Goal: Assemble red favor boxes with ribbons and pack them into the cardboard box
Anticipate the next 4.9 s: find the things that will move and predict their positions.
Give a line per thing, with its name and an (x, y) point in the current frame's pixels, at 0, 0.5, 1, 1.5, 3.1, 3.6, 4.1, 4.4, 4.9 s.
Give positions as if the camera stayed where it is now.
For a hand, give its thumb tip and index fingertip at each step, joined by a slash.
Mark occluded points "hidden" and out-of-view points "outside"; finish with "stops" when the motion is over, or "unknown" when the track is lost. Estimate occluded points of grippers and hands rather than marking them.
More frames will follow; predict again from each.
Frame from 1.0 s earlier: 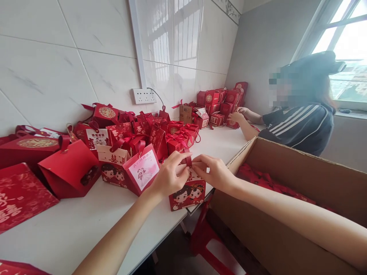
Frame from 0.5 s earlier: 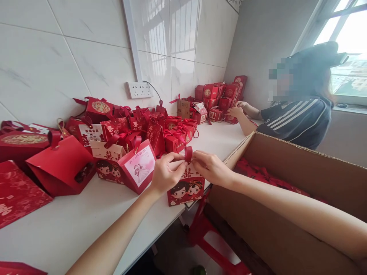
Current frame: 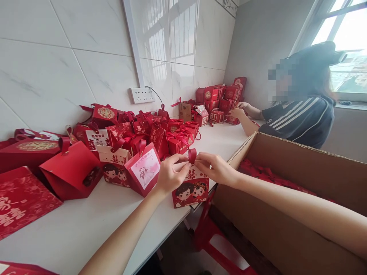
red favor box with cartoon couple faces and cream top: (190, 186) (190, 161) (178, 166) (176, 167) (184, 171) (176, 170) (168, 168) (176, 166) (175, 180)
left hand: (190, 164)/(188, 162) (185, 177)/(175, 162) (171, 176)/(165, 168) unknown
right hand: (196, 163)/(196, 168) (210, 142)/(208, 147) (199, 149)/(198, 150) (199, 151)/(195, 156) unknown

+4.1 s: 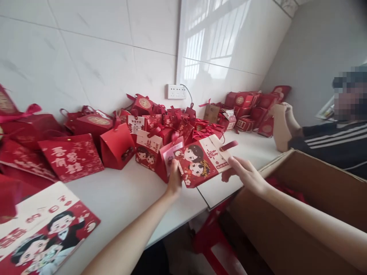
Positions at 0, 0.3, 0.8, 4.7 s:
red favor box with cartoon couple faces and cream top: (201, 161) (207, 162) (208, 173) (279, 207)
right hand: (230, 158)/(228, 171) (230, 154)/(232, 166) (237, 158)/(226, 163) (286, 196)/(287, 199)

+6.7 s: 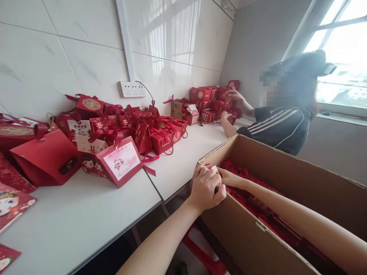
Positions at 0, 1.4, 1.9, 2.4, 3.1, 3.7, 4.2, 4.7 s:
red favor box with pink picture panel: (120, 162) (120, 162) (120, 162) (122, 164) (160, 180) stops
left hand: (222, 184)/(219, 187) (220, 184)/(217, 189) (201, 190)/(202, 177) (104, 157)/(102, 160) (151, 165)/(149, 166) (151, 160)/(159, 153) (151, 163)/(157, 151) (153, 164)/(157, 150)

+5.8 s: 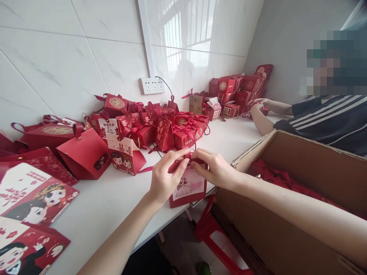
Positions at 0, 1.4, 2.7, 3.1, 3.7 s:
red favor box with pink picture panel: (188, 185) (189, 185) (189, 150) (188, 158) (188, 157)
left hand: (186, 160)/(189, 151) (185, 164)/(183, 157) (182, 173)/(174, 151) (185, 179)/(169, 152) (176, 167)/(168, 155)
right hand: (194, 163)/(191, 165) (198, 163)/(195, 166) (212, 138)/(216, 138) (211, 139)/(214, 135) (202, 146)/(200, 147)

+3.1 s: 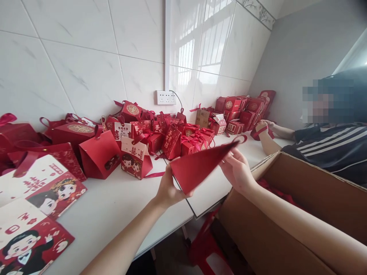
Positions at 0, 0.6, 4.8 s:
left hand: (194, 187)/(180, 160) (188, 174)/(181, 162) (193, 190)/(194, 187)
right hand: (221, 152)/(224, 149) (210, 158)/(208, 158) unknown

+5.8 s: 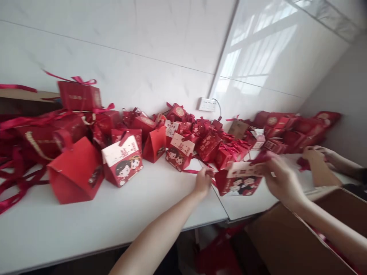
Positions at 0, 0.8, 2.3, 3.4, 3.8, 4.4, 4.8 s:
red favor box with bride in white and groom in suit: (241, 180) (233, 187) (230, 192) (230, 194) stops
right hand: (260, 166)/(256, 168) (250, 172)/(250, 170) (250, 174)/(253, 178) (252, 175)/(249, 175) stops

